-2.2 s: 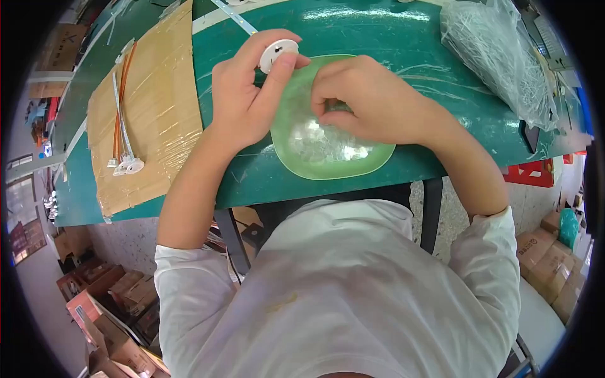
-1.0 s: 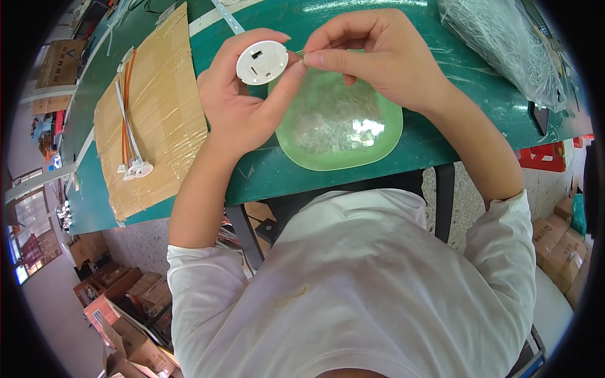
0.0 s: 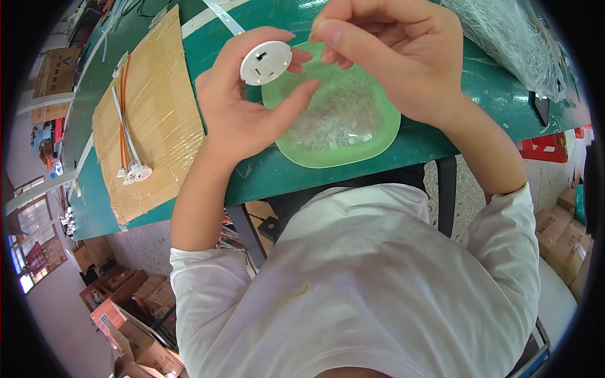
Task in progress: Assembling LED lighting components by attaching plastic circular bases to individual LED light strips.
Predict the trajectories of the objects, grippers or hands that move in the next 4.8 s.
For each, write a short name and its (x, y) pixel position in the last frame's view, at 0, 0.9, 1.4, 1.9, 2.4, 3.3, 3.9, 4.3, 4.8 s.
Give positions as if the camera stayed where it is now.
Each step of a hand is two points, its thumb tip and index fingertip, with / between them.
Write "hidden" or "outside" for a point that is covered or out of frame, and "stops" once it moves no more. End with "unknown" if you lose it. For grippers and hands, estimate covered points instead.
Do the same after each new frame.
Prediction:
LED strip with round white base: (266, 62) (285, 55) (249, 38) (243, 50) (227, 51) (135, 121) (142, 144) (145, 152) (145, 152)
LED strip with round white base: hidden hidden hidden hidden outside outside outside outside (280, 20)
left hand: (313, 81)/(293, 35) (273, 75)/(249, 26) (228, 57)/(225, 10) (247, 59)/(233, 15) (228, 75)/(207, 21) (144, 125)/(145, 103) (176, 52)/(172, 25) (215, 6)/outside (292, 48)/(262, 19)
right hand: (333, 56)/(317, 44) (309, 62)/(307, 56) (319, 53)/(306, 36) (296, 95)/(298, 68) (291, 84)/(293, 71) (294, 69)/(285, 64) (316, 145)/(321, 123) (307, 104)/(316, 93) (320, 33)/(314, 13)

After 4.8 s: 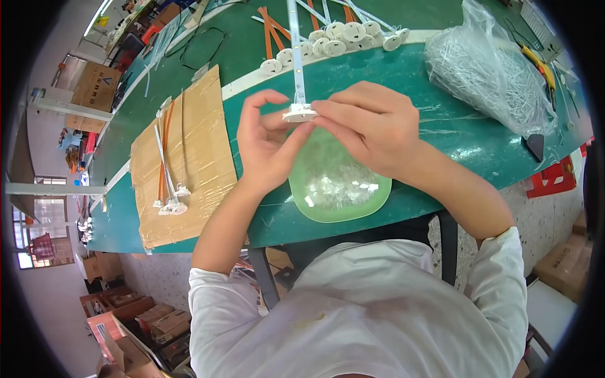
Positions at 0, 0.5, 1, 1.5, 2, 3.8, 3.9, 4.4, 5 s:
LED strip with round white base: (300, 112) (292, 139) (296, 136) (282, 134) (286, 120) (269, 136) (272, 137) (276, 140) (290, 139)
left hand: (310, 124)/(288, 99) (294, 154)/(300, 112) (302, 135)/(319, 108) (280, 120)/(298, 87) (304, 120)/(296, 85) (300, 130)/(280, 100) (303, 131)/(282, 100) (289, 134)/(276, 93) (303, 143)/(287, 105)
right hand: (330, 116)/(325, 102) (330, 138)/(318, 130) (321, 126)/(316, 122) (314, 123)/(303, 114) (342, 151)/(334, 146) (321, 131)/(316, 121) (318, 129)/(316, 122) (334, 122)/(330, 122) (311, 143)/(307, 135)

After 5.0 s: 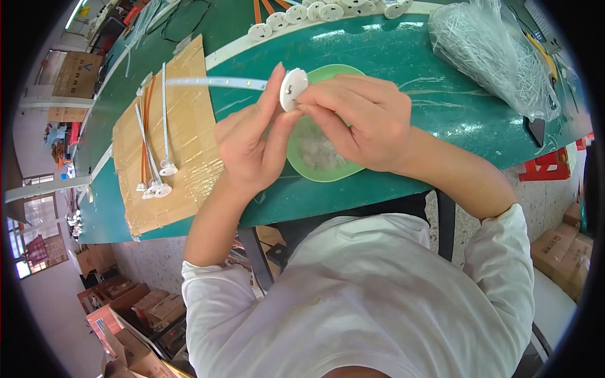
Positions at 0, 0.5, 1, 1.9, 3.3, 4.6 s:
LED strip with round white base: (294, 90) (297, 98) (291, 90) hidden (167, 169) (167, 169)
LED strip with round white base: (278, 21) (278, 21) (278, 21) (278, 21) (309, 82) (304, 91)
left hand: (299, 107)/(282, 64) (302, 120)/(287, 70) (297, 107)/(286, 66) (235, 52)/(229, 35) (292, 89)/(312, 63) (321, 100)/(310, 71)
right hand: (309, 107)/(306, 97) (319, 114)/(311, 106) (314, 108)/(303, 99) (329, 105)/(316, 104) (333, 84)/(323, 77) (321, 82)/(319, 72)

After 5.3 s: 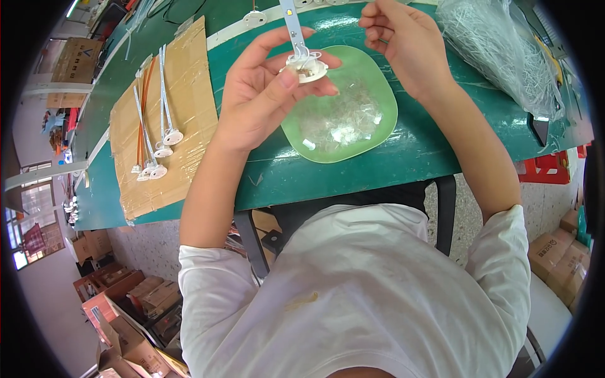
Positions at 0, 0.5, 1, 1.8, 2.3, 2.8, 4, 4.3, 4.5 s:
LED strip with round white base: (306, 66) (328, 85) (328, 84) (270, 48) (308, 58) (304, 56) (288, 67) (291, 74) (287, 69)
left hand: (292, 73)/(307, 26) (334, 91)/(351, 68) (326, 85)/(348, 63) (259, 51)/(274, 22) (309, 63)/(316, 35) (309, 63)/(316, 34) (315, 77)/(298, 39) stops
right hand: (369, 4)/(366, 10) (333, 53)/(327, 48) (331, 41)/(331, 52) (332, 100)/(325, 91) (331, 112)/(325, 105) (341, 124)/(331, 117) (347, 72)/(335, 64) (337, 66)/(328, 56) (329, 64)/(327, 56)

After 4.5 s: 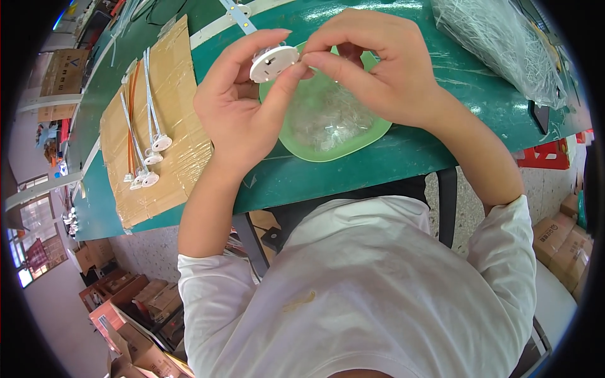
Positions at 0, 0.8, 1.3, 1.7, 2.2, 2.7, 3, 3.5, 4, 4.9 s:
LED strip with round white base: (274, 63) (283, 66) (265, 63) (260, 35) (298, 41) (298, 39) (288, 41) (191, 58) (303, 16) (308, 47)
left hand: (301, 70)/(285, 33) (309, 74)/(294, 34) (298, 74)/(283, 36) (262, 53)/(247, 0) (290, 75)/(284, 16) (294, 72)/(279, 26) (293, 62)/(284, 22) (206, 66)/(203, 41) (300, 42)/(303, 3) (306, 66)/(314, 25)
right hand: (319, 55)/(316, 46) (320, 65)/(317, 54) (322, 73)/(316, 70) (335, 45)/(332, 38) (321, 59)/(316, 47) (315, 55)/(312, 47) (307, 63)/(296, 49) (334, 38)/(325, 25) (325, 43)/(319, 31) (327, 62)/(316, 53)

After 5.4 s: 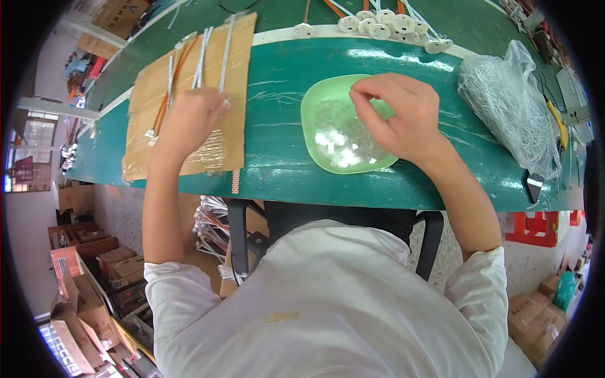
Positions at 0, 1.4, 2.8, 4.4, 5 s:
LED strip with round white base: (223, 102) (246, 93) stops
LED strip with round white base: (303, 30) (344, 82) (360, 70) (352, 66) (340, 81)
left hand: (226, 103)/(228, 93) (333, 84)/(354, 72) (352, 69)/(364, 45) (351, 83)/(360, 40) (337, 97)/(351, 58)
right hand: (362, 94)/(361, 90) (360, 99)/(363, 80) (376, 76)/(374, 65) (366, 79)/(364, 71) (353, 99)/(352, 88)

